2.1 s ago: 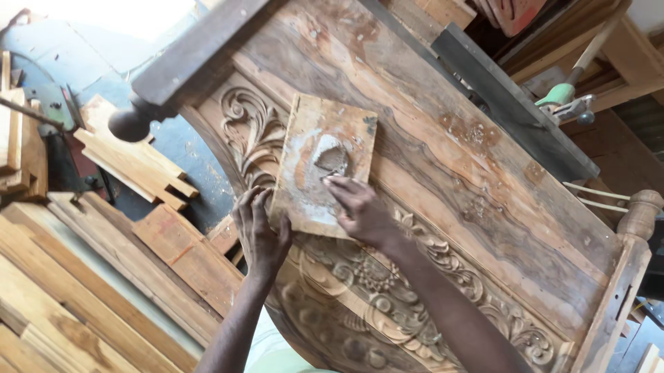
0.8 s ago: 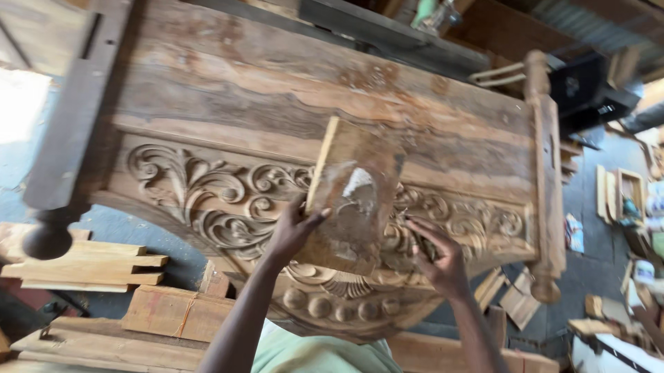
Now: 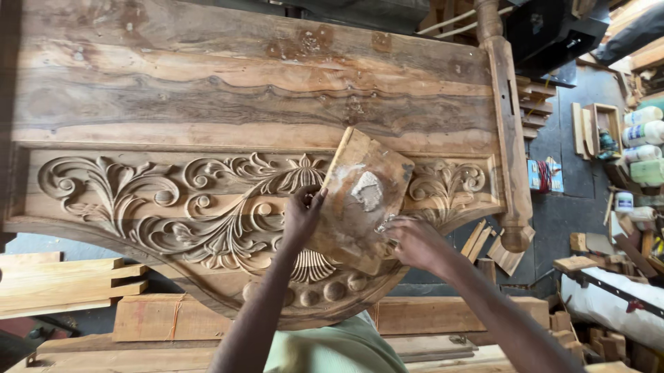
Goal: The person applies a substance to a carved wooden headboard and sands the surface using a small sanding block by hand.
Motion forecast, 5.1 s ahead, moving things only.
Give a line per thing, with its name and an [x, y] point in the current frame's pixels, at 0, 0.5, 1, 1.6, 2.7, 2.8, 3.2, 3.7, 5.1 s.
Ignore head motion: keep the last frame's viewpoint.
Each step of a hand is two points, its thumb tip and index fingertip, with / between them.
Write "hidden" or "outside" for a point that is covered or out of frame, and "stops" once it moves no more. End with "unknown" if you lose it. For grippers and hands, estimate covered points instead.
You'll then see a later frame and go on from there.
blue putty scraper: [387, 227] [385, 243] [343, 231] [255, 155] [140, 114] [140, 118] [151, 71] [142, 113] [138, 98]
left hand: [323, 195]/[321, 195] [294, 222]/[291, 197] [115, 241]/[107, 214] outside outside outside outside outside outside
right hand: [402, 247]/[384, 238] [397, 239]/[384, 221] [364, 234]/[347, 212] [259, 165]/[261, 147] [151, 140]/[137, 105] [152, 134]/[128, 111] [148, 82]/[143, 74] [155, 120]/[130, 114] [143, 116]/[136, 94]

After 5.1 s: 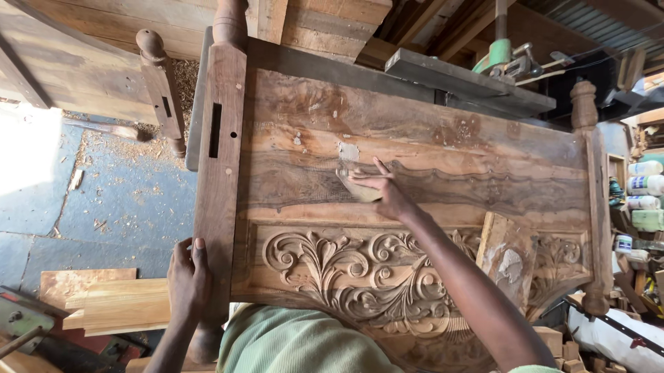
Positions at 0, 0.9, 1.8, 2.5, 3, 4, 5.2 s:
blue putty scraper: [358, 184] [391, 152] [379, 181] [379, 154] [361, 156] [348, 151] [324, 152]
right hand: [363, 201]/[355, 180] [397, 156]/[401, 146] [392, 166]/[380, 166] [373, 151]/[378, 142] [354, 162]/[358, 160] [349, 154]/[341, 144] [333, 167]/[321, 142]

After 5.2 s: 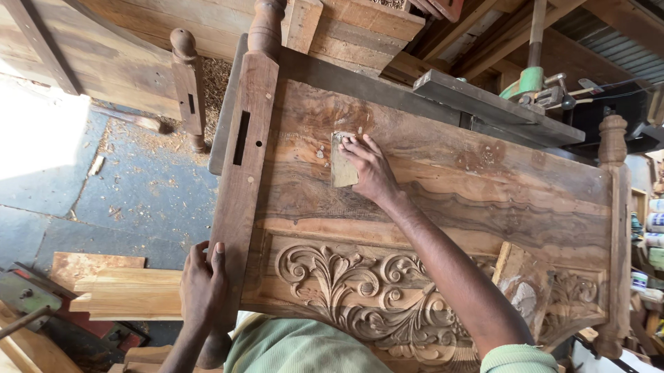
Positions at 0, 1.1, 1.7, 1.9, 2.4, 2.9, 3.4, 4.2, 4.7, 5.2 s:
blue putty scraper: [343, 160] [363, 141] [340, 140] [349, 124] [413, 138] [394, 168] [405, 156] [398, 140] [411, 148] [369, 153]
right hand: [351, 176]/[341, 150] [364, 142]/[362, 134] [346, 148]/[333, 141] [343, 128]/[334, 126] [413, 146]/[408, 140] [402, 178]/[386, 161] [405, 163]/[401, 146] [397, 145]/[396, 139] [410, 154]/[412, 150] [375, 157]/[366, 151]

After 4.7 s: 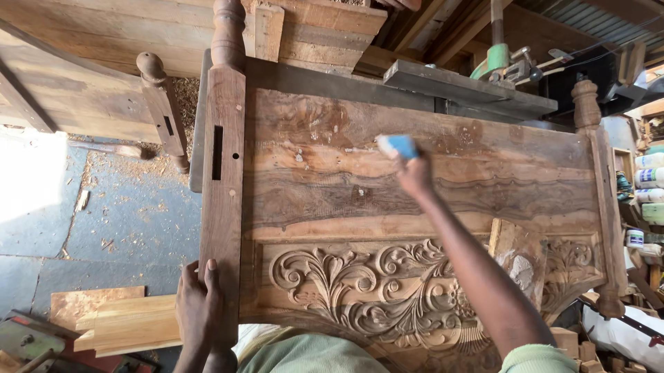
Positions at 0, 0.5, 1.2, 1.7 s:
blue putty scraper: [397, 147] [355, 158] [358, 178] [456, 154]
right hand: [397, 153]/[399, 149] [362, 161]/[352, 157] [362, 179]/[354, 175] [448, 159]/[449, 158]

